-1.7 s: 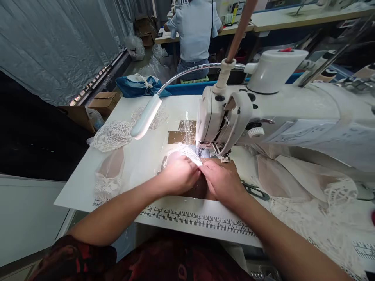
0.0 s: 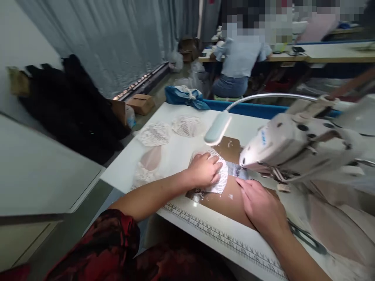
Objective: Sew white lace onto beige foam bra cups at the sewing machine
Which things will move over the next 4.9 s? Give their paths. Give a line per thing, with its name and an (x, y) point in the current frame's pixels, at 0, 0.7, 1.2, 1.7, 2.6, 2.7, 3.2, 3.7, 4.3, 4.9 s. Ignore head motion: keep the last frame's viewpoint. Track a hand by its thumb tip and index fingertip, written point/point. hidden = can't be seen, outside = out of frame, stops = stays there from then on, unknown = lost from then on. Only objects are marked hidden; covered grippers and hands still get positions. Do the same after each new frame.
beige foam bra cup with white lace: (211, 173) (182, 175) (182, 175) (155, 170) stops
beige foam bra cup with white lace: (149, 165) (142, 191) (216, 232) (216, 240) (215, 259) (212, 257) (212, 237) (215, 245) (214, 245) (217, 232)
left hand: (219, 175)/(219, 167) (129, 178)/(134, 182) (208, 205)/(207, 204) (179, 204)/(179, 178) (205, 257)/(229, 219) (210, 254)/(223, 206) (202, 211)/(201, 211) (200, 229)/(206, 219) (217, 230)/(213, 228) (229, 216)/(223, 217)
right hand: (244, 187)/(235, 178) (230, 213)/(222, 188) (236, 228)/(225, 215) unknown

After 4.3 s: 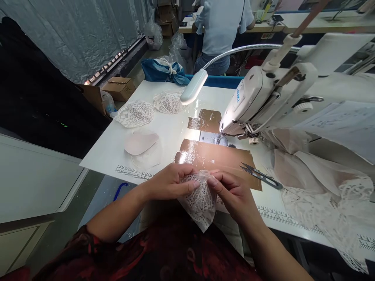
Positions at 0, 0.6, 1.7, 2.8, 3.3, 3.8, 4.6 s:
beige foam bra cup with white lace: (200, 199) (202, 188) (185, 161) (202, 142) (202, 138) (201, 137) (202, 161)
left hand: (201, 185)/(198, 185) (210, 170)/(205, 175) (182, 135)/(176, 142) (218, 149)/(219, 146) (215, 145)/(220, 141) (208, 142)/(215, 138) (206, 146)/(198, 141)
right hand: (208, 179)/(206, 187) (212, 167)/(214, 172) (239, 167)/(232, 165) (229, 156)/(217, 150) (231, 159)/(217, 149) (230, 157)/(217, 149) (229, 162)/(217, 159)

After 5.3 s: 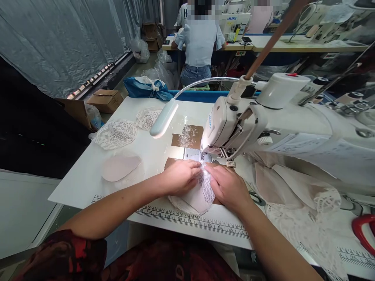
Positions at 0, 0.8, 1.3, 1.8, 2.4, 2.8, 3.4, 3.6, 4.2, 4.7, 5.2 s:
beige foam bra cup with white lace: (193, 190) (187, 178) (183, 171) (184, 171) (183, 171) (183, 171) (183, 172) (184, 172) (184, 173) (184, 159) (183, 154)
left hand: (197, 180)/(203, 172) (191, 167)/(201, 161) (196, 174)/(191, 177) (195, 177)/(197, 177) (195, 182)/(202, 179) (194, 182)/(203, 179) (192, 178)/(200, 171) (191, 178)/(198, 171) (189, 175)/(195, 171) (190, 164)/(200, 159) (195, 164)/(202, 163)
right hand: (215, 178)/(206, 170) (210, 176)/(202, 169) (215, 177)/(208, 173) (211, 187)/(204, 186) (214, 189)/(205, 187) (216, 186)/(205, 184) (215, 187)/(205, 184) (214, 187)/(204, 183) (214, 185)/(205, 183) (212, 176)/(203, 171) (213, 173)/(202, 164)

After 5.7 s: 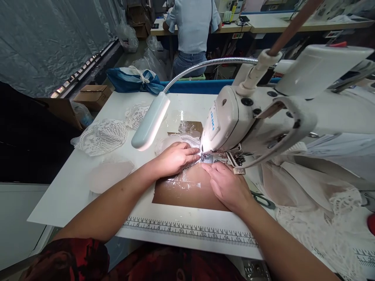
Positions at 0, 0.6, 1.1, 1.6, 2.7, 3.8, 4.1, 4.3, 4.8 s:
beige foam bra cup with white lace: (180, 154) (183, 173) (184, 173) (184, 168) (184, 161) (182, 155) stops
left hand: (190, 160)/(201, 157) (194, 172)/(186, 174) (196, 172)/(200, 165) (193, 172)/(198, 167) (196, 170)/(203, 165) (193, 176)/(199, 170) (193, 174)/(201, 168) (194, 174)/(201, 167) (193, 174)/(198, 171)
right hand: (215, 175)/(202, 163) (215, 174)/(204, 169) (213, 173)/(202, 165) (208, 185)/(199, 180) (212, 175)/(202, 169) (212, 174)/(200, 165) (214, 176)/(201, 165) (214, 174)/(202, 164) (212, 179)/(199, 171)

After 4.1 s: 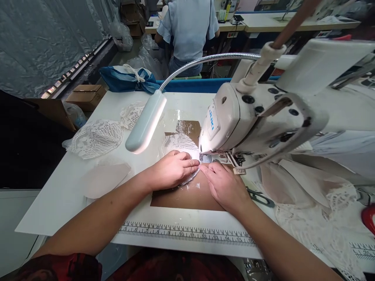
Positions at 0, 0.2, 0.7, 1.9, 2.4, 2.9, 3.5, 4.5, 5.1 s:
left hand: (192, 175)/(200, 169) (192, 175)/(200, 167) (192, 175)/(197, 171) (195, 175)/(195, 174) (195, 170)/(189, 173) (193, 170)/(192, 172) (196, 172)/(195, 173) (196, 169)/(198, 164) (195, 167)/(198, 163)
right hand: (213, 176)/(200, 165) (213, 174)/(201, 164) (211, 179)/(198, 171) (205, 174)/(199, 174) (212, 176)/(202, 173) (212, 174)/(203, 167) stops

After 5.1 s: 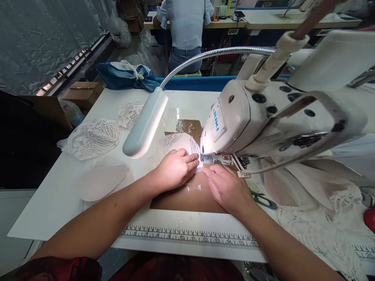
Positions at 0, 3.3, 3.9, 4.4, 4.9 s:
beige foam bra cup with white lace: (104, 183) (179, 214) (187, 191) (187, 189) (183, 186)
beige foam bra cup with white lace: (182, 151) (162, 143) stops
left hand: (197, 168)/(199, 164) (182, 210)/(179, 213) (191, 177)/(191, 176) (198, 181)/(201, 166) (196, 175)/(201, 159)
right hand: (214, 175)/(202, 168) (220, 210)/(211, 210) (206, 190)/(203, 189) (207, 182)/(203, 171) (206, 177)/(202, 164)

